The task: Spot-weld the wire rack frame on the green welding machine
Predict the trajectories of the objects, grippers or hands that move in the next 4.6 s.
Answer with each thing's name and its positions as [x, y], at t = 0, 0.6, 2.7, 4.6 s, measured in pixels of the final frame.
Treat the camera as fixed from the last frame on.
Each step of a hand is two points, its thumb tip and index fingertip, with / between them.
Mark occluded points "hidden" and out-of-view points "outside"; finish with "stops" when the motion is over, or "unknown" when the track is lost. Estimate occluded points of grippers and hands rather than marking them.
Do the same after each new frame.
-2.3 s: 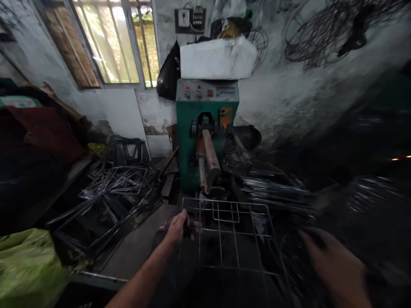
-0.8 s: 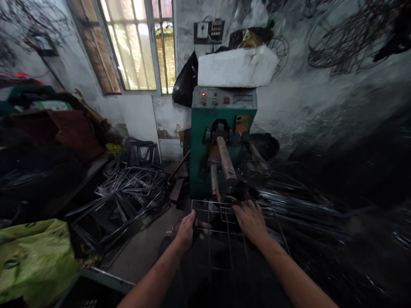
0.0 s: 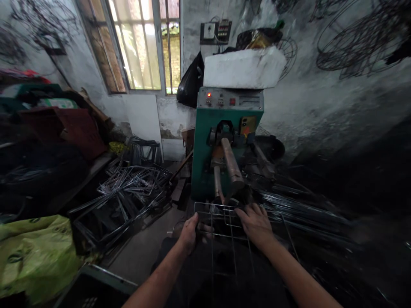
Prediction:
right hand: [243, 215]/[235, 211] [244, 211]/[236, 209] [267, 215]/[270, 207] unknown

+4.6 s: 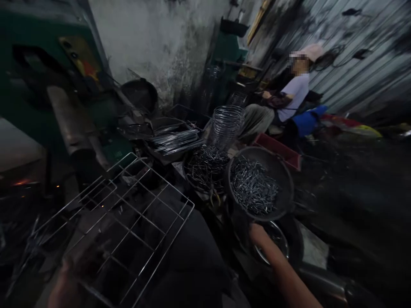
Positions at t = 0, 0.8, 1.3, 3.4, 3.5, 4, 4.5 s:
wire rack frame: hidden hidden [136, 226] [140, 222] [139, 221] [137, 207] [137, 204]
long narrow wire piece: hidden hidden [145, 205] [138, 219] [137, 216] [135, 205] [134, 202]

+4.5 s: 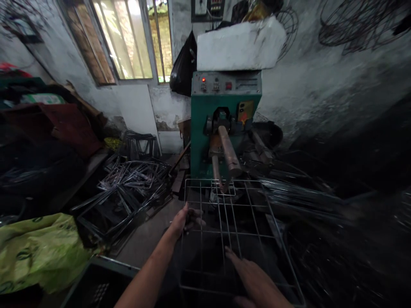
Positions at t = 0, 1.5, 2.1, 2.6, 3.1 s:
wire rack frame: [234, 230] [222, 206] [223, 208] [220, 200] [209, 181]
long narrow wire piece: [229, 225] [222, 208] [220, 207] [218, 198] [212, 175]
left hand: [189, 201]/[201, 215] [183, 185]/[197, 191] [182, 186]/[195, 191] [181, 181]/[193, 185] [180, 167]/[191, 171]
right hand: [245, 303]/[224, 254] [247, 245]/[243, 239] [246, 248]/[230, 241] [240, 228]/[238, 222] [231, 200]/[232, 196]

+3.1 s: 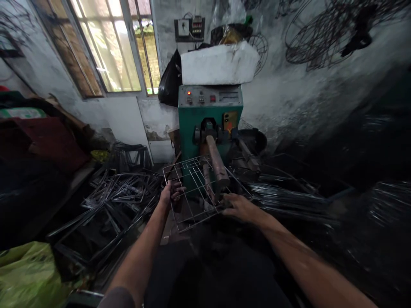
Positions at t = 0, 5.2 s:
wire rack frame: [200, 192] [205, 223]
left hand: [170, 179]/[181, 182] [184, 224]/[188, 220]
right hand: [223, 211]/[223, 206] [222, 212]/[226, 214]

